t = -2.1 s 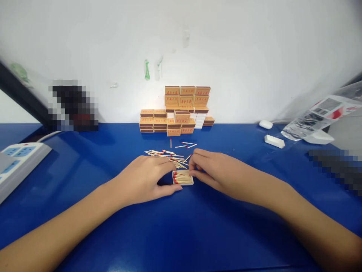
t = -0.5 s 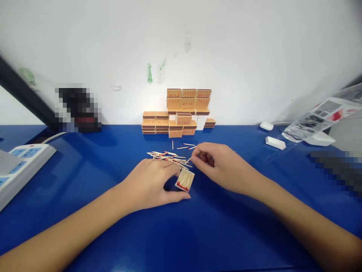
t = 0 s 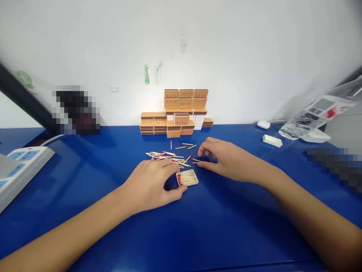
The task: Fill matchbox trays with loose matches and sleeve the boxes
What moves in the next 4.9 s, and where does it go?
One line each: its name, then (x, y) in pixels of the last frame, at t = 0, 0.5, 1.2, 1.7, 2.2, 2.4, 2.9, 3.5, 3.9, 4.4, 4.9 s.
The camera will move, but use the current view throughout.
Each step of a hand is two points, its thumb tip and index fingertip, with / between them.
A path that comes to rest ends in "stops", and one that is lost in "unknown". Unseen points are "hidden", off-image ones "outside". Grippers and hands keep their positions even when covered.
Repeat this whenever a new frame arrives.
left hand: (183, 185)/(178, 178) (181, 185)/(177, 177) (183, 188)/(173, 182) (189, 195)/(170, 184) (186, 189)/(178, 176) (181, 185)/(180, 174) (180, 184)/(178, 178) (179, 184)/(178, 178) (180, 183)/(176, 180) (180, 183)/(176, 180) (180, 184)/(179, 177)
right hand: (199, 162)/(200, 160) (191, 171)/(195, 176) (193, 158)/(196, 162) (185, 162)/(191, 174) (188, 167)/(194, 172) (191, 169)/(190, 171) (193, 172)/(193, 176) (191, 177)/(194, 181) (185, 179)/(187, 182) (184, 180)/(192, 183) (195, 168)/(195, 174)

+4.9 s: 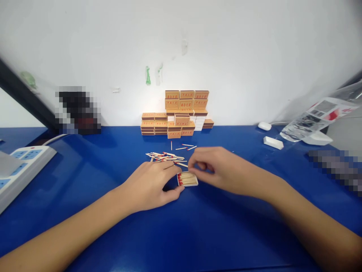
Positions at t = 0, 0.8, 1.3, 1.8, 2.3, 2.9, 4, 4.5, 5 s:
red-tipped match: (188, 145) (188, 145) (187, 145) (188, 153) hidden hidden hidden hidden hidden
red-tipped match: (171, 145) (171, 145) (171, 145) (171, 145) (171, 145) (171, 145) (183, 154) (191, 171) (190, 172)
left hand: (180, 185)/(179, 178) (181, 187)/(183, 177) (181, 189)/(181, 179) (178, 182)/(178, 171) (179, 184)/(177, 176) (181, 188)/(175, 179) (190, 199)/(174, 186) (190, 192)/(178, 177) (188, 190)/(182, 180)
right hand: (195, 170)/(196, 175) (194, 148)/(196, 149) (190, 145)/(191, 144) (193, 149)/(195, 154) (188, 155)/(188, 157) (181, 150)/(184, 150) (182, 154)/(189, 159) (192, 173)/(195, 178) (193, 169)/(199, 177)

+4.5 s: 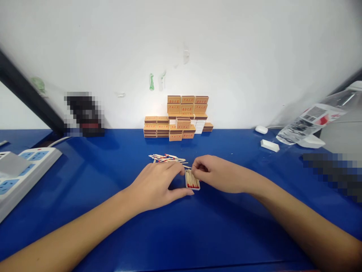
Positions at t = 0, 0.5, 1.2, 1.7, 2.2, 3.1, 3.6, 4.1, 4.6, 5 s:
open matchbox tray: (192, 180) (193, 179) (191, 181) (190, 182) (190, 181) (192, 190) (186, 181) (186, 183) (192, 189) (202, 201)
red-tipped match: (187, 167) (187, 167) (187, 167) (187, 167) (186, 167) (184, 166) (186, 178) hidden hidden hidden
left hand: (192, 191)/(181, 178) (190, 190)/(185, 180) (192, 194)/(191, 180) (193, 196)/(189, 182) (192, 192)/(186, 177) (188, 201)/(177, 191) (182, 189)/(173, 182) (181, 189)/(175, 182) (186, 199)/(181, 190) (194, 214)/(187, 200)
right hand: (194, 173)/(197, 179) (195, 170)/(201, 178) (195, 174)/(204, 184) (198, 176)/(194, 178) (195, 179)/(197, 184) (187, 169)/(190, 169) (190, 174)/(194, 179) (191, 177)/(192, 182) (190, 162)/(193, 166) (173, 170)/(178, 169)

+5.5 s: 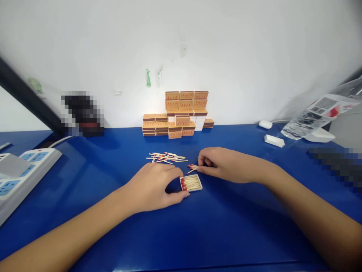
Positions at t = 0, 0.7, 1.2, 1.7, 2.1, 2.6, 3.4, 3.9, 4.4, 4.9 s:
open matchbox tray: (191, 183) (188, 178) (187, 177) (187, 177) (190, 181) (189, 180) (187, 177) stops
small bunch of matches: (195, 168) (198, 167) (201, 163) stops
red-tipped match: hidden hidden (195, 169) (191, 168) (192, 170) (196, 169) (187, 173) hidden hidden hidden
left hand: (186, 193)/(181, 183) (181, 186)/(178, 177) (182, 184)/(177, 177) (182, 185)/(174, 180) (184, 189)/(179, 181) (183, 188)/(179, 178) (182, 185)/(176, 178) (181, 186)/(177, 177) (181, 185)/(175, 179) (181, 185)/(174, 179)
right hand: (196, 169)/(205, 171) (199, 169)/(205, 172) (201, 161)/(208, 164) (191, 170)/(193, 170) (192, 164)/(197, 165) (197, 167)/(203, 169) (191, 165)/(193, 168) (191, 174)/(196, 178) (192, 173)/(197, 177) (192, 174)/(193, 178)

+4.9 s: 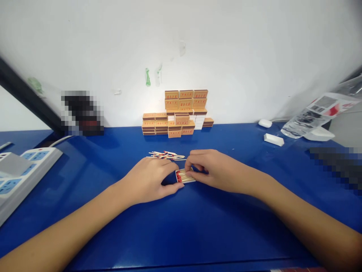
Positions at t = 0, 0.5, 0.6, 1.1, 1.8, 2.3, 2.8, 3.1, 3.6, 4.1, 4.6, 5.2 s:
small bunch of matches: (201, 160) (201, 160) (201, 160) (200, 160) (201, 161) (185, 173) hidden hidden hidden hidden hidden hidden
small bunch of matches: hidden hidden hidden hidden hidden hidden hidden hidden (180, 159) (183, 159) (183, 172) (183, 173)
right hand: (191, 172)/(192, 176) (196, 161)/(195, 165) (200, 155)/(203, 158) (199, 159)/(206, 161) (199, 159)/(208, 165) (190, 173)/(196, 176) (187, 176)/(194, 180) (188, 176)/(195, 180) (187, 157)/(190, 158) (186, 157)/(191, 160) (187, 171)/(192, 175) (187, 174)/(192, 180)

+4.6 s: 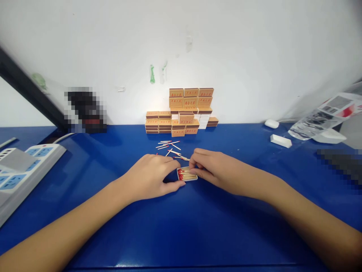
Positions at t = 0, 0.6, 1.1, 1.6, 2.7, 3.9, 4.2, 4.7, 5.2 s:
right hand: (191, 171)/(196, 176) (192, 174)/(196, 180) (192, 173)/(195, 177) (193, 173)/(196, 176) (188, 176)/(190, 176) (196, 155)/(197, 158) (192, 171)/(194, 175) (190, 176)/(194, 180) (197, 154)/(197, 156)

